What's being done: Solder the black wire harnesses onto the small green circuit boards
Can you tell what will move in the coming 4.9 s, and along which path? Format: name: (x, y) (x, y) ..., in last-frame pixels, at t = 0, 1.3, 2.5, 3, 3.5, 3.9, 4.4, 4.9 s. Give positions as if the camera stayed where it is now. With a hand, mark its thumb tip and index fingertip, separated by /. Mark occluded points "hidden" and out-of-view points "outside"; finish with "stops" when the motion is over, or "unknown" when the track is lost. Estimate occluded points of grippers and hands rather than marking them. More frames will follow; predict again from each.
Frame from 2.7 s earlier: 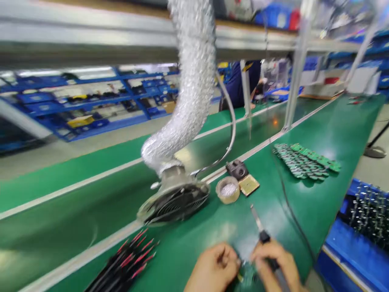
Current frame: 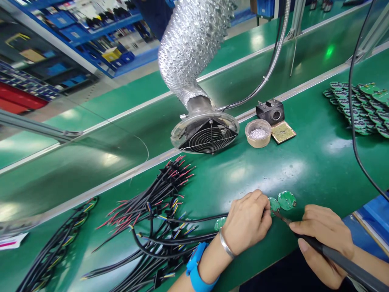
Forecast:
soldering iron: (328, 253) (340, 253) (342, 259) (293, 193) (298, 205) (303, 208) (311, 204) (307, 224)
black harness with yellow and blue leads: (204, 219) (201, 223) (202, 225) (215, 224) (225, 226) (225, 226) hidden hidden
black harness with yellow and blue leads: hidden hidden hidden hidden (152, 227) (250, 209) (244, 245) (252, 247)
left hand: (266, 212)/(267, 214) (270, 217)/(267, 218) (268, 215)/(270, 217) (280, 224)/(274, 212) (166, 216)/(169, 222) (264, 203)/(265, 210) (287, 201)/(278, 202) (275, 193)/(272, 200)
right hand: (305, 241)/(293, 235) (319, 247)/(304, 239) (316, 246)/(302, 240) (285, 204)/(280, 197) (283, 208)/(278, 197) (282, 202)/(277, 193) (289, 199)/(290, 192) (287, 212)/(289, 209)

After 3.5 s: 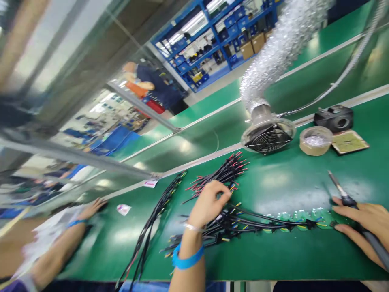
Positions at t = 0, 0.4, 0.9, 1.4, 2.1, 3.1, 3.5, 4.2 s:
soldering iron: (363, 227) (373, 230) (388, 229) (380, 249) outside outside outside outside
black harness with yellow and blue leads: (220, 197) (306, 207) (297, 237) (303, 243) (303, 245) (303, 244) (304, 252) (307, 252)
left hand: (229, 193)/(229, 198) (322, 206)/(322, 214) (350, 215)/(334, 213) (331, 203)/(326, 210) (325, 208)/(327, 214) (327, 207)/(328, 212) stops
right hand: (339, 224)/(333, 209) (340, 215)/(335, 202) (351, 213)/(356, 205) (347, 227)/(353, 222) outside/(381, 223) outside/(384, 234) outside/(385, 235) outside/(380, 247)

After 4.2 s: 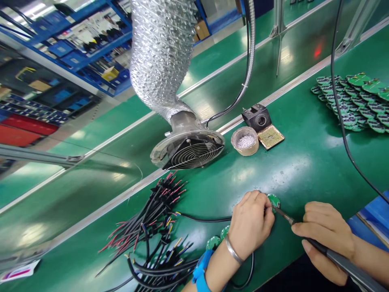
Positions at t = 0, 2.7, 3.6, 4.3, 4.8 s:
soldering iron: (328, 253) (293, 205) hidden hidden (225, 259)
strip of round green circuit boards: (272, 201) (243, 215) hidden (249, 218) (249, 218)
black harness with yellow and blue leads: (252, 268) (246, 243) (207, 283) outside outside
black harness with red leads: hidden hidden hidden (136, 222) (187, 265)
left hand: (267, 209)/(268, 212) outside/(241, 252) outside (133, 232)/(139, 217) (204, 266)/(210, 258)
right hand: (310, 241)/(297, 239) (279, 209)/(271, 197) unknown

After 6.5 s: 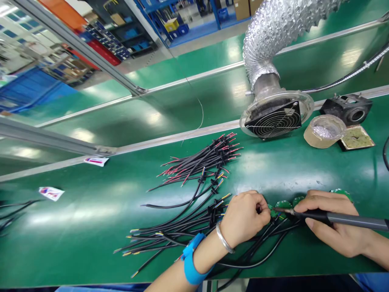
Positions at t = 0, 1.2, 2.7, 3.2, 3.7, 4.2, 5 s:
soldering iron: (329, 217) (340, 213) (329, 213) (349, 211) (329, 212) (317, 212) (345, 218)
black harness with red leads: (259, 208) (260, 212) (269, 212) (269, 212) (264, 211) (235, 222) hidden
black harness with red leads: hidden hidden hidden hidden hidden (207, 158) (270, 217)
left hand: (265, 211)/(265, 218) (267, 215)/(270, 215) (265, 212)/(267, 215) (265, 212)/(267, 215) (269, 217)/(271, 216) (210, 157)/(210, 155) (271, 230)/(277, 207)
right hand: (309, 217)/(297, 214) (317, 214)/(306, 211) (312, 215)/(298, 215) (318, 206)/(307, 198) unknown

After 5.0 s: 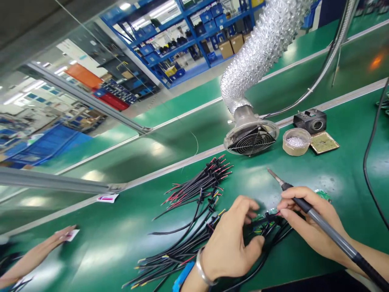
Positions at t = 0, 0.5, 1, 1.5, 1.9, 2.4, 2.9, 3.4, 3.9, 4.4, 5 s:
soldering iron: (312, 213) (300, 226) (326, 203) (324, 207) (324, 208) (325, 214) (327, 220) (328, 226) (337, 215) (332, 216) (331, 214)
black harness with red leads: (255, 222) (258, 208) (264, 213) (264, 214) (264, 215) (275, 213) (268, 222) (267, 213) (235, 215) stops
left hand: (259, 235)/(262, 213) (271, 205)/(269, 211) (273, 214)/(275, 219) (272, 213)/(275, 217) (271, 213)/(275, 217) (282, 220)/(279, 215) (272, 219)/(276, 222) (274, 214)/(275, 217) (274, 216)/(274, 219) stops
right hand: (284, 211)/(282, 198) (283, 213)/(276, 207) (308, 207)/(298, 202) (310, 211)/(299, 209) (308, 211)/(298, 209) unknown

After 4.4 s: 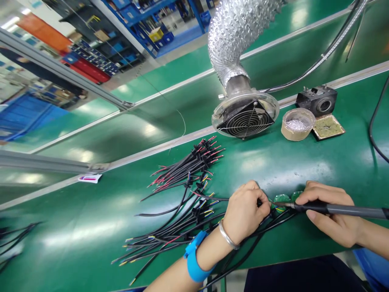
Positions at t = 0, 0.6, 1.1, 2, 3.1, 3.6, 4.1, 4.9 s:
soldering iron: (328, 208) (327, 206) (331, 206) (332, 216) (345, 211) hidden hidden (332, 211)
black harness with red leads: hidden hidden hidden hidden hidden (194, 169) (240, 191) (276, 194)
left hand: (266, 203)/(268, 207) (266, 203)/(267, 209) (265, 204)/(266, 209) (266, 204)/(267, 209) (265, 204)/(268, 208) (204, 170)/(209, 164) (249, 188)/(250, 188) (288, 195)/(289, 202)
right hand: (310, 210)/(300, 206) (308, 208)/(299, 204) (310, 207)/(302, 204) (311, 216)/(300, 209) (319, 206)/(312, 198) unknown

